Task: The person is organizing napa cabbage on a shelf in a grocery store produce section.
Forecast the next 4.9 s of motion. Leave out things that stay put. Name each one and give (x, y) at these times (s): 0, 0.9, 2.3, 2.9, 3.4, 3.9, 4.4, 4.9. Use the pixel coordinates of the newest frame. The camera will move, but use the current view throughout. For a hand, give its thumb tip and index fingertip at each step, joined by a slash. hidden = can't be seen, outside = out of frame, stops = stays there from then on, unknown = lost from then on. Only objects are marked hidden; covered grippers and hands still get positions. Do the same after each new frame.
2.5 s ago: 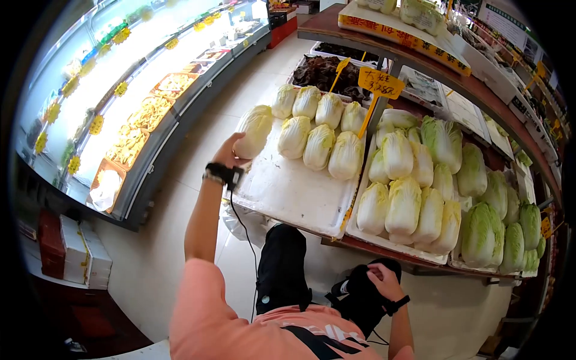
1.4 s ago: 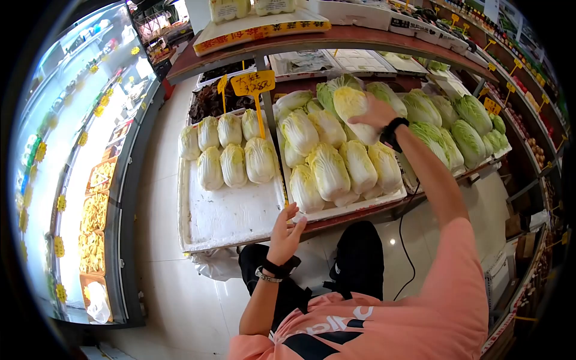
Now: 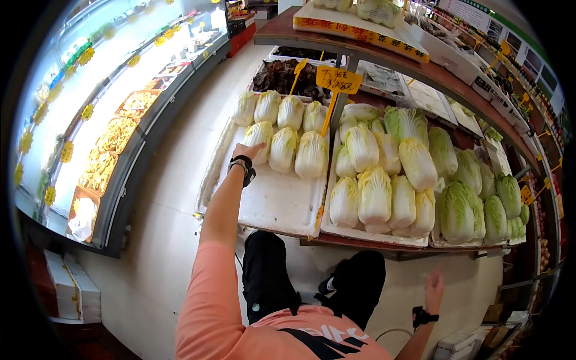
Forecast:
pale yellow napa cabbage: (257, 140) (355, 205) (392, 155) stops
pale yellow napa cabbage: (284, 149) (284, 149) (284, 144) (276, 147) (379, 215) (429, 180) (427, 106) (365, 114)
left hand: (265, 146)/(244, 150) (345, 232)/(340, 217) (294, 150)/(267, 147) (280, 155)/(272, 154) (379, 250)/(363, 210) (402, 203)/(386, 162) (322, 166)/(314, 152) (310, 170)/(285, 157)
right hand: (430, 277)/(434, 270) (355, 225)/(375, 199) (397, 243)/(417, 222) (382, 269)/(394, 250) (376, 238)/(384, 215) (429, 203)/(434, 180) (439, 125)/(438, 94) (380, 122)/(373, 102)

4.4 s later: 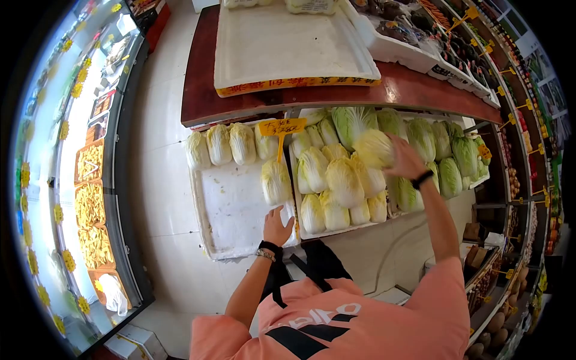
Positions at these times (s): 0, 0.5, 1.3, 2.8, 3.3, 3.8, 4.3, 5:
pale yellow napa cabbage: (375, 149) (312, 129) (314, 132) (306, 126) stops
pale yellow napa cabbage: (276, 181) (276, 181) (274, 179) (325, 130) (322, 137) (327, 136) stops
pale yellow napa cabbage: (198, 149) (198, 149) (198, 149) (198, 149) (198, 149) (195, 150) (197, 149) (198, 168)
left hand: (291, 219)/(281, 207) (280, 207)/(256, 201) (287, 188)/(257, 185) (272, 179)/(270, 173) (237, 191)/(232, 188) (205, 162)/(184, 165) (211, 165)/(185, 154) (212, 186)/(188, 177)
right hand: (385, 170)/(388, 134) (329, 137)/(319, 113) (331, 137)/(327, 115) (340, 142)/(328, 115) (336, 149)/(324, 121) (412, 172)/(418, 152) (426, 254)/(434, 246) (401, 283)/(404, 281)

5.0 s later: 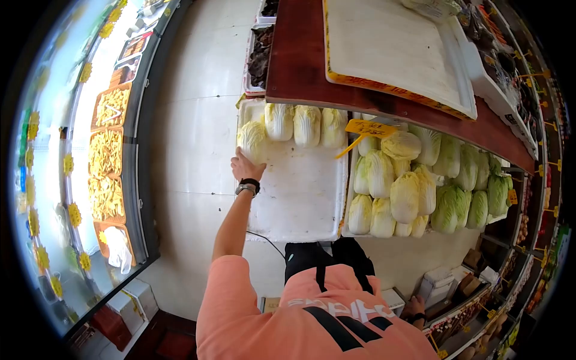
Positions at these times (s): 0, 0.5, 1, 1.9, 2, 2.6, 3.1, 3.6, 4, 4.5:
pale yellow napa cabbage: (252, 141) (250, 140) (328, 229) (437, 170) (430, 162) (426, 165) (461, 170) (435, 176) (433, 177) (436, 182)
left hand: (264, 165)/(237, 149) (264, 156)/(238, 155) (328, 251)/(317, 228) (407, 234)/(396, 204) (409, 231)/(394, 204) (413, 223)/(390, 202) (411, 220)/(392, 204) (410, 219)/(390, 205) (385, 221)/(364, 205) (283, 145)/(263, 145)
right hand: (413, 297)/(415, 295) (421, 280)/(424, 275) (348, 260)/(354, 228) (438, 186)/(449, 159) (433, 179)/(440, 152) (428, 178)/(435, 153) (456, 180)/(467, 169) (431, 184)/(444, 175) (429, 182)/(440, 175) (450, 235)/(457, 228)

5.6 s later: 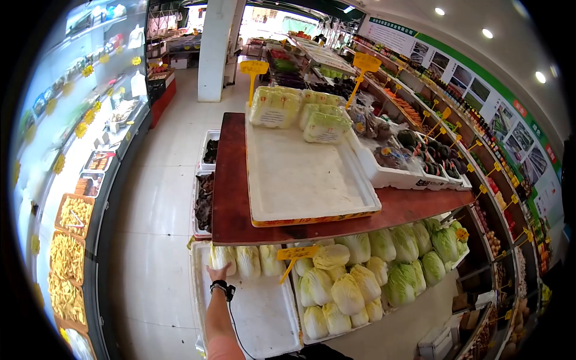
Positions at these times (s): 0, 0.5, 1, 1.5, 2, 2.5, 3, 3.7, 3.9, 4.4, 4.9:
pale yellow napa cabbage: (223, 259) (225, 291) (330, 328) (396, 301) (385, 299) (382, 294) (383, 293) (385, 296) stops
pale yellow napa cabbage: (248, 261) (248, 261) (248, 261) (248, 261) (248, 261) (248, 261) (248, 261) (248, 261) (248, 261) (240, 257) (256, 290)
left hand: (230, 263)/(209, 262) (228, 311)/(219, 298) (337, 351)/(321, 335) (374, 333)/(366, 314) (366, 325)/(360, 318) (368, 326)/(363, 321) (368, 327)/(363, 322) (297, 315)/(290, 310) (263, 290)/(241, 285) (254, 268)/(228, 264) (264, 309)/(249, 299)
right hand: outside (376, 335)/(377, 328) (340, 344)/(333, 321) (399, 311)/(407, 294) (385, 309)/(399, 295) (383, 304)/(398, 289) (385, 302)/(399, 291) (391, 309)/(400, 296) (398, 325)/(407, 311) outside/(424, 358) (377, 333)/(378, 326)

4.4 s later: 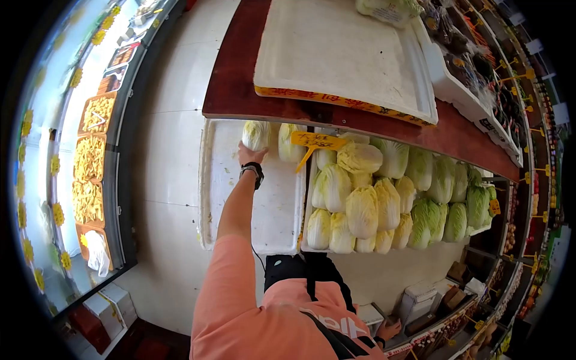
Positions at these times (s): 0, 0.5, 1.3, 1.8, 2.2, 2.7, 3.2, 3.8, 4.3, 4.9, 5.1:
pale yellow napa cabbage: (256, 135) (260, 178) (429, 219) (412, 195) stops
pale yellow napa cabbage: (291, 143) (291, 143) (291, 143) (291, 143) (291, 143) (291, 143) (288, 141) (268, 162) (344, 249) (383, 173) (379, 174)
left hand: (268, 150)/(241, 142) (262, 203)/(251, 187) (374, 242)/(360, 222) (369, 228)/(340, 216) (363, 230)/(343, 217) (282, 150)/(264, 149) (297, 147)/(281, 141) (272, 174)/(268, 168) (339, 281)/(333, 245) (317, 264)/(310, 249) (319, 263)/(313, 250)
right hand: (387, 321)/(400, 320) (373, 274)/(377, 266) (420, 227)/(436, 216) (399, 205)/(419, 191) (403, 208)/(419, 192) (410, 275)/(422, 270) (379, 327)/(391, 328) (383, 290)/(390, 283) (339, 268)/(352, 240) (389, 192)/(396, 163) (386, 189)/(388, 163)

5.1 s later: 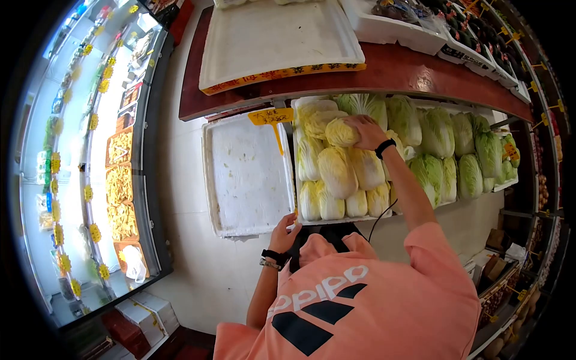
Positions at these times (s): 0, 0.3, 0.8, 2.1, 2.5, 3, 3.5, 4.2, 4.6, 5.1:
pale yellow napa cabbage: (337, 172) (337, 172) (336, 167) (214, 140) (211, 134) (212, 135) (218, 135) (232, 135) (225, 134) (211, 136)
pale yellow napa cabbage: (394, 144) (394, 144) (394, 153) (385, 152) stops
left hand: (299, 226)/(294, 215) (329, 208)/(307, 193) (358, 184)/(320, 179) (220, 150)/(208, 147) (219, 144)/(201, 144) (222, 144)/(204, 146) (217, 135)/(213, 144) (233, 133)/(225, 144) (230, 136)/(216, 141) (217, 139)/(211, 145)
right hand: (355, 145)/(345, 119) (356, 147)/(349, 117) (392, 181)/(402, 158) (351, 247)/(356, 231) (350, 263)/(358, 248) (347, 254)/(354, 239) (346, 261)/(354, 246) (350, 267)/(358, 253) stops

